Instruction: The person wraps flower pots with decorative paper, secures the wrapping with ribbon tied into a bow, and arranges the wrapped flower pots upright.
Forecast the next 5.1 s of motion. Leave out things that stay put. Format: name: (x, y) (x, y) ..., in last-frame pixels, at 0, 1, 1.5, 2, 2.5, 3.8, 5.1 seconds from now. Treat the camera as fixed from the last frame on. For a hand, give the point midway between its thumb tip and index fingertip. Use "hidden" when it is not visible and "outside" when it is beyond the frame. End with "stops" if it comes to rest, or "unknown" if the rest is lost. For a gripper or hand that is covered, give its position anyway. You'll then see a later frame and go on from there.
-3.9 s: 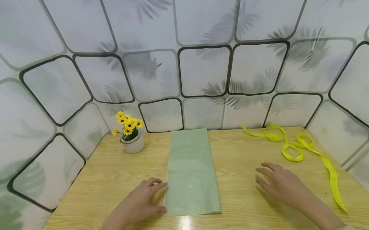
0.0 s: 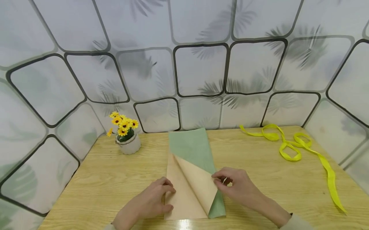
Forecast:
green and beige wrapping paper: (194, 172) (199, 173) (201, 172) (206, 171) stops
left hand: (176, 200) (175, 203) (171, 203) (169, 203) (170, 203) (167, 197) (130, 151)
right hand: (213, 181) (233, 177) (241, 179) (247, 183) (252, 190) (260, 199) (250, 196)

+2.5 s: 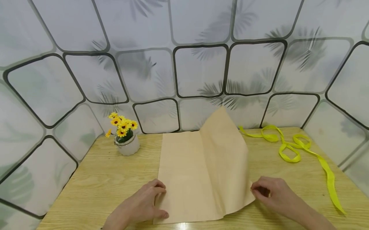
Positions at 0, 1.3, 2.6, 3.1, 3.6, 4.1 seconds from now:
left hand: (169, 204) (166, 198) (129, 152) (124, 141) stops
right hand: (252, 192) (259, 200) (250, 197) stops

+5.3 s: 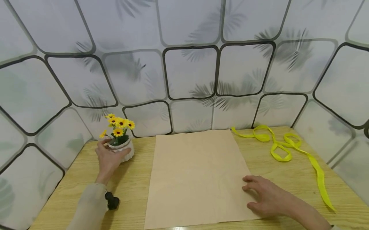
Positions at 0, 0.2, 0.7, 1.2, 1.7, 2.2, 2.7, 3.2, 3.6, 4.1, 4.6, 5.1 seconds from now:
white pot with yellow flowers: (121, 141) (122, 140) (126, 140) (140, 142) (153, 144) (163, 145) (173, 146) (186, 147) (197, 148) (206, 147) stops
left hand: (121, 143) (121, 143) (125, 144) (138, 146) (152, 149) (162, 151) (172, 152) (184, 152) (196, 154) (205, 151) stops

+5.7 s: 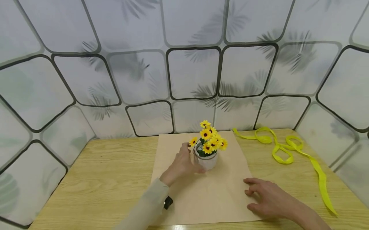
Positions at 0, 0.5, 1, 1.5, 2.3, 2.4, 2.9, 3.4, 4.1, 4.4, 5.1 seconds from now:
white pot with yellow flowers: (207, 152) (205, 153) (205, 153) (204, 153) (204, 153) (205, 152) (207, 151) (210, 150) (214, 148) (216, 147) (219, 148)
left hand: (199, 158) (183, 172) stops
right hand: (246, 204) (243, 200) (219, 162) (203, 150) (200, 150) (200, 150) (205, 148) (209, 147) (215, 148) (215, 151) (219, 151)

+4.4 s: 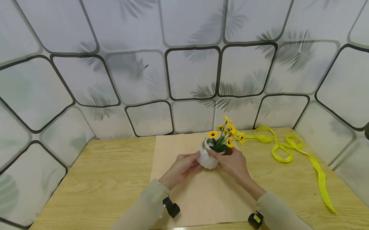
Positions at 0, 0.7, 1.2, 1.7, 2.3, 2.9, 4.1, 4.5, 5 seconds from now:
white pot with yellow flowers: (216, 147) (219, 148) (221, 149) (223, 150) (224, 153) (227, 155) (225, 156) (221, 157) (222, 156)
left hand: (200, 154) (202, 152) (204, 148) (208, 147) (209, 148) (211, 151) (181, 159) (156, 164) (153, 158)
right hand: (215, 150) (218, 150) (223, 151) (225, 150) (225, 153) (226, 160) (228, 155) (221, 157) (221, 157)

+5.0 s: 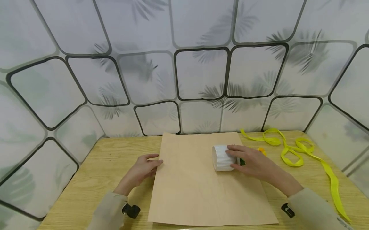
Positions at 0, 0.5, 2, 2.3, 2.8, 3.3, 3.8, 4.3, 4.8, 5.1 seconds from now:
green and beige wrapping paper: (207, 177) (207, 177) (202, 176) (202, 176) (208, 177) (208, 177) (210, 178) (218, 176) stops
white pot with yellow flowers: (229, 158) (229, 158) (220, 156) (220, 156) (220, 156) (220, 156) (220, 156) (228, 155) (234, 156) (234, 156)
left hand: (161, 157) (164, 160) (172, 135) (183, 131) (199, 130) (201, 146) (205, 148) (206, 145) stops
right hand: (229, 159) (231, 161) (221, 158) (221, 158) (221, 158) (221, 158) (221, 158) (221, 159) (224, 138) (207, 133)

